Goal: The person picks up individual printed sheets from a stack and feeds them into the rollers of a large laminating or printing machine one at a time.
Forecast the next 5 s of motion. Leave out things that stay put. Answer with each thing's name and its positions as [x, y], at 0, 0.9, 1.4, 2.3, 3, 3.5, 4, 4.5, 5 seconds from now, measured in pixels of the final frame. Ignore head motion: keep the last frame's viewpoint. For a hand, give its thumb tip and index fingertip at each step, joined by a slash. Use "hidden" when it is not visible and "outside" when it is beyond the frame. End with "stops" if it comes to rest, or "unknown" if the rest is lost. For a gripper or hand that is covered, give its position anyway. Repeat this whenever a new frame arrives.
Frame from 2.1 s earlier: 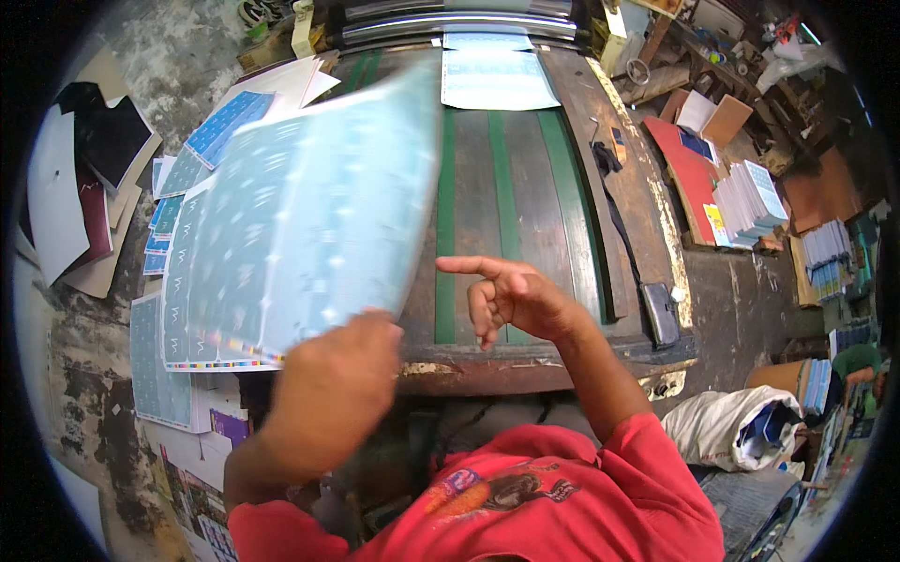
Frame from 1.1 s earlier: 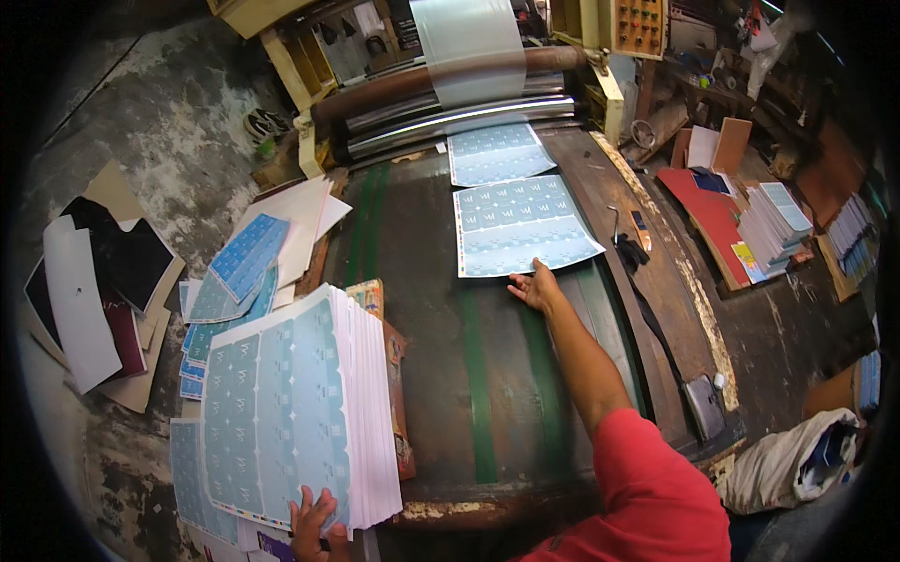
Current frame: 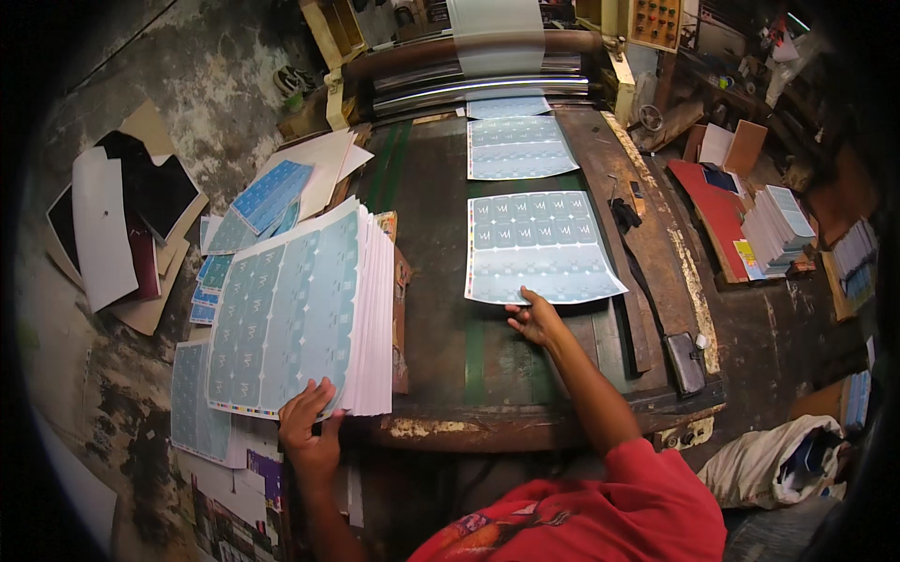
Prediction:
blue printed sheet: [537, 249] [438, 184] [438, 184] [438, 184] [438, 184] [438, 184] [438, 184] [438, 184] hidden
blue printed sheet: [281, 316] [445, 317] [537, 288] [458, 206] stops
blue printed sheet: hidden [279, 324] [279, 324] [537, 354] [525, 331] [485, 266] stops
blue printed sheet: hidden hidden hidden [277, 323] [275, 328] [473, 331] [614, 428] [531, 337] [516, 242]
blue printed sheet: hidden hidden hidden hidden hidden [288, 335] [456, 372] [512, 448] [493, 415]
left hand: [340, 407]/[330, 390] [406, 439]/[413, 411] [331, 406]/[324, 385] [360, 417]/[331, 380] [289, 390]/[303, 384] [442, 484]/[424, 439] [445, 480]/[445, 469] [454, 499]/[460, 492] [471, 448]/[473, 442]
right hand: [523, 288]/[515, 296] [492, 380]/[483, 380] [535, 336]/[520, 347] [539, 417]/[525, 425] [557, 395]/[534, 398] [553, 404]/[529, 399] [551, 443]/[537, 446] [565, 438]/[548, 439] [586, 420]/[569, 413]

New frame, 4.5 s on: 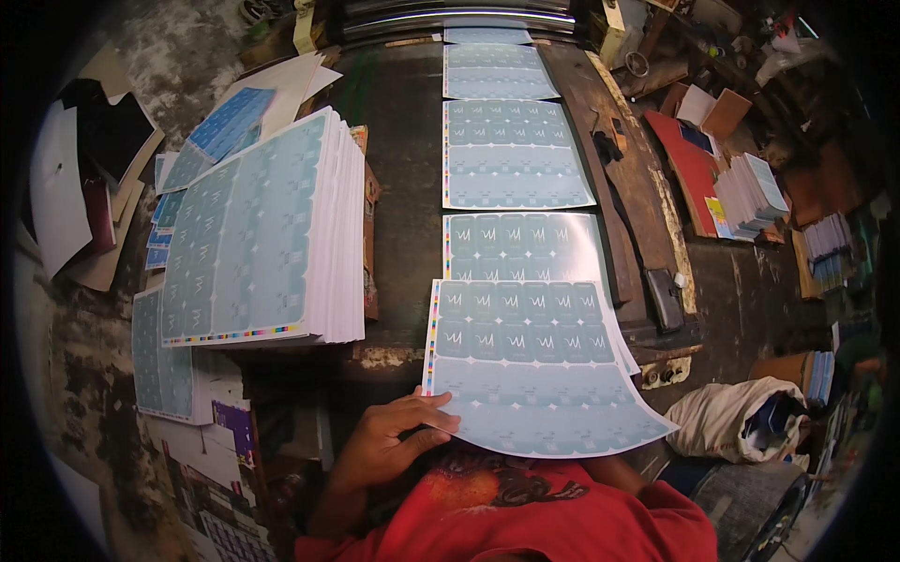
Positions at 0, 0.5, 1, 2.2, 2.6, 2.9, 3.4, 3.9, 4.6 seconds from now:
blue printed sheet: [520, 253] [498, 28] stops
blue printed sheet: [532, 365] [519, 318] [516, 267] [525, 286] [527, 271] [525, 245] [502, 49] stops
blue printed sheet: [242, 239] [242, 239] [242, 239] [242, 239] [242, 239] [242, 239] [242, 239] [242, 239] [446, 233]
left hand: [446, 436]/[452, 427] [458, 376]/[458, 369] [461, 326]/[457, 323] [457, 370]/[455, 360] [471, 334]/[466, 325] [470, 307]/[467, 301] [472, 293]/[457, 262] [360, 375]/[307, 298] [426, 399]/[418, 377]
right hand: [547, 368]/[528, 369] [569, 349]/[549, 342] [592, 409]/[599, 420] [545, 457]/[549, 467] [596, 438]/[587, 444] [553, 434]/[554, 436] [562, 420]/[555, 429] [544, 412]/[557, 400] [512, 299]/[496, 300]

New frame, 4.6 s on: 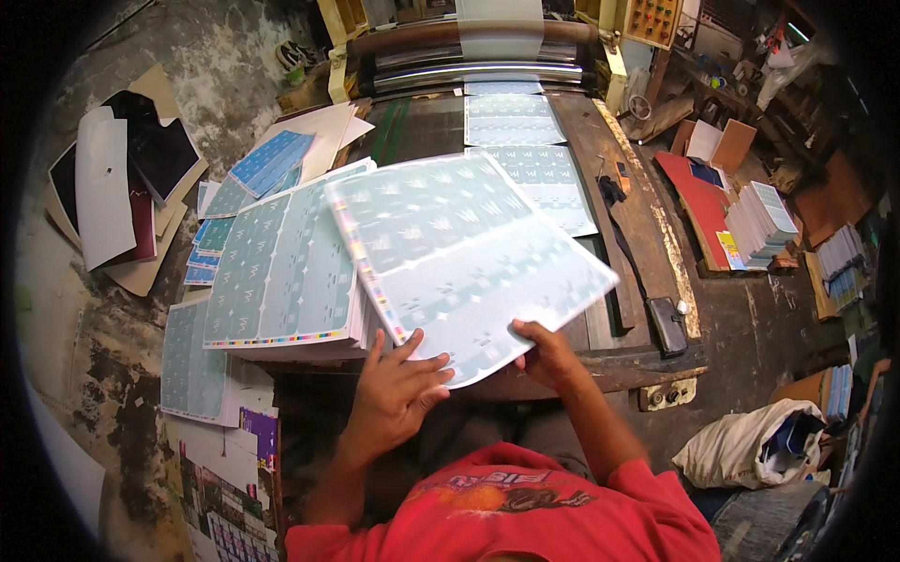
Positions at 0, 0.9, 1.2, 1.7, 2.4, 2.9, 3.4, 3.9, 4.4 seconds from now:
blue printed sheet: [464, 264] [537, 252] [536, 237] [535, 180] stops
blue printed sheet: [278, 267] [288, 252] [268, 247] [496, 279] [544, 300] [548, 282] [502, 202] stops
blue printed sheet: hidden hidden hidden [290, 258] [290, 258] [299, 240] [470, 270] [536, 349] [541, 322]
left hand: [441, 392]/[435, 374] [321, 310]/[327, 303] [270, 306]/[294, 300] [398, 372]/[383, 334] [310, 309]/[308, 290] [279, 301]/[282, 297] [434, 410]/[433, 394] [349, 348]/[329, 312] [326, 310]/[318, 287]
right hand: [518, 318]/[506, 321] [545, 297]/[526, 307] [546, 293]/[540, 296] [523, 345]/[512, 351] [551, 362]/[526, 372] [541, 353]/[543, 346] [526, 350]/[508, 341] [540, 417]/[527, 420] [566, 383]/[549, 390]

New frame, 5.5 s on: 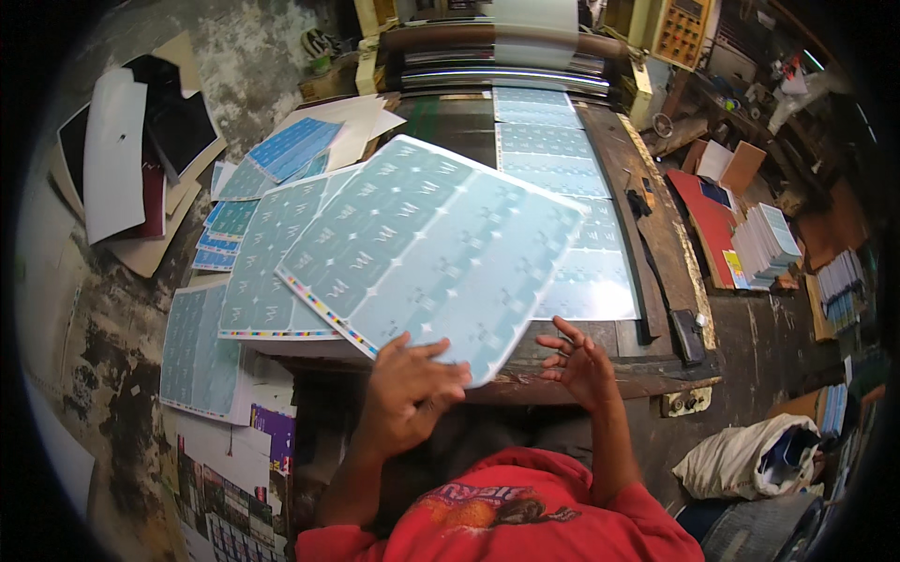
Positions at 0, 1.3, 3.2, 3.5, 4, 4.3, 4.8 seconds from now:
blue printed sheet: [433, 256] [575, 309] [520, 143] stops
blue printed sheet: [267, 267] [347, 242] [572, 344] [569, 316] [551, 213] stops
blue printed sheet: hidden hidden [339, 248] [329, 249] [301, 236] [306, 237] [319, 234]
left hand: [458, 392]/[459, 381] [372, 318]/[372, 308] [402, 342]/[383, 306] [398, 327]/[380, 307] [343, 311]/[349, 304] [384, 310]/[375, 312] [403, 337]/[400, 318]
right hand: [591, 338]/[556, 322] [587, 374]/[567, 381] [589, 409]/[567, 417] [599, 381]/[580, 386] [468, 188]/[443, 193] [345, 142]/[344, 146] [457, 200]/[461, 184]

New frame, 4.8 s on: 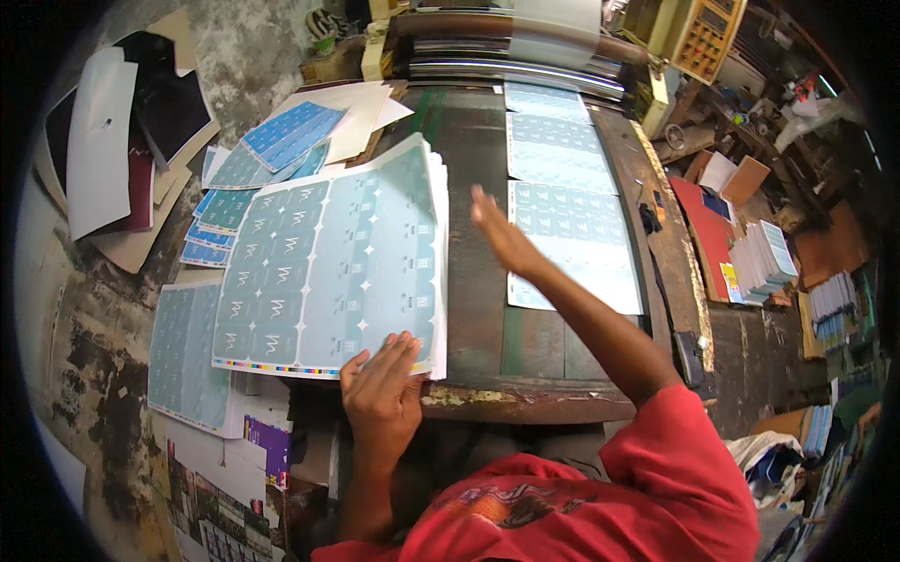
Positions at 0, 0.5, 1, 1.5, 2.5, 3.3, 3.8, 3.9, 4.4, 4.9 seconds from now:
blue printed sheet: [330, 267] [352, 275] [590, 317] [624, 309] [683, 211] stops
blue printed sheet: hidden hidden [339, 268] [339, 268] [489, 266] [584, 336] [583, 281] [582, 275] [626, 152] [626, 152]
blue printed sheet: hidden hidden hidden hidden [290, 307] [290, 307] [341, 280] [327, 265] [538, 284] [579, 355]
left hand: [417, 368]/[414, 348] [376, 371]/[381, 366] [437, 378]/[411, 330] [416, 366]/[395, 337] [485, 421]/[480, 406] [428, 368]/[417, 343] [384, 338]/[389, 332] [320, 334]/[333, 318] [505, 441]/[500, 426] [434, 382]/[412, 348]
right hand: [477, 213]/[478, 191] [584, 290]/[571, 287] [569, 371]/[550, 377] [582, 344]/[557, 351] [596, 321]/[559, 310] [576, 398]/[552, 408] [587, 337]/[569, 340] [585, 335]/[572, 335] [606, 364]/[567, 348] [571, 423]/[555, 427]

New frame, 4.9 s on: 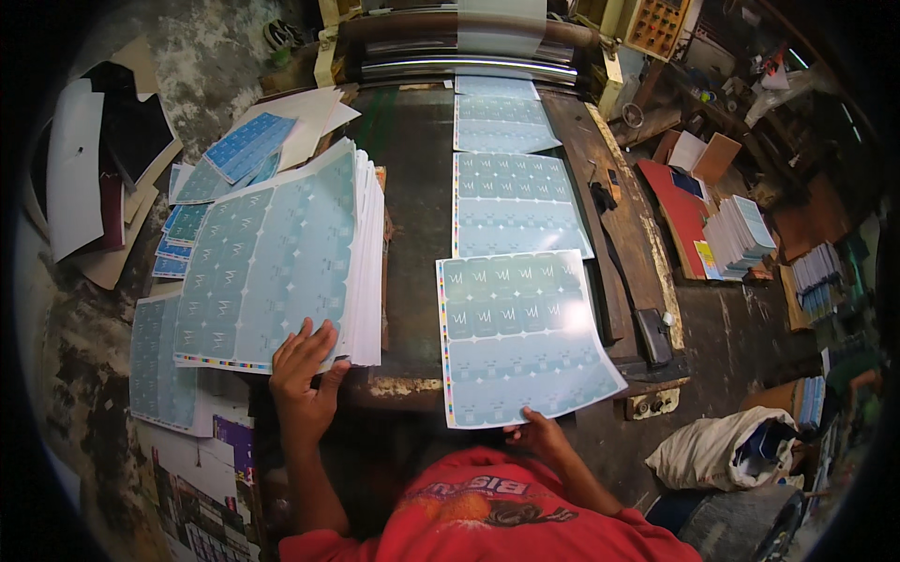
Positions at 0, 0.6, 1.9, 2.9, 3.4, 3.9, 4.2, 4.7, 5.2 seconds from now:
blue printed sheet: [520, 337] [526, 303] [535, 126] stops
blue printed sheet: [264, 270] [264, 270] [513, 322] [530, 298] [627, 287] [530, 237] [527, 220] [550, 187] [550, 187]
blue printed sheet: hidden hidden [274, 259] [274, 259] [274, 259] [274, 259] [270, 254] [436, 266] [505, 307]
blue printed sheet: hidden hidden hidden hidden hidden hidden hidden [271, 235] [310, 236]
left hand: [352, 365]/[334, 333] [329, 345]/[316, 320] [413, 428]/[389, 348] [303, 330]/[311, 304] [327, 335]/[321, 307] [336, 336]/[332, 316] [267, 323]/[280, 309] [411, 419]/[423, 375] [291, 366]/[284, 330]
right hand: [526, 409]/[512, 414] [539, 367]/[516, 375] [529, 388]/[514, 391] [539, 380]/[530, 376] [693, 549]/[679, 523] [482, 255]/[487, 227] [529, 221]/[544, 214] [515, 354]/[497, 367] [516, 390]/[506, 401]

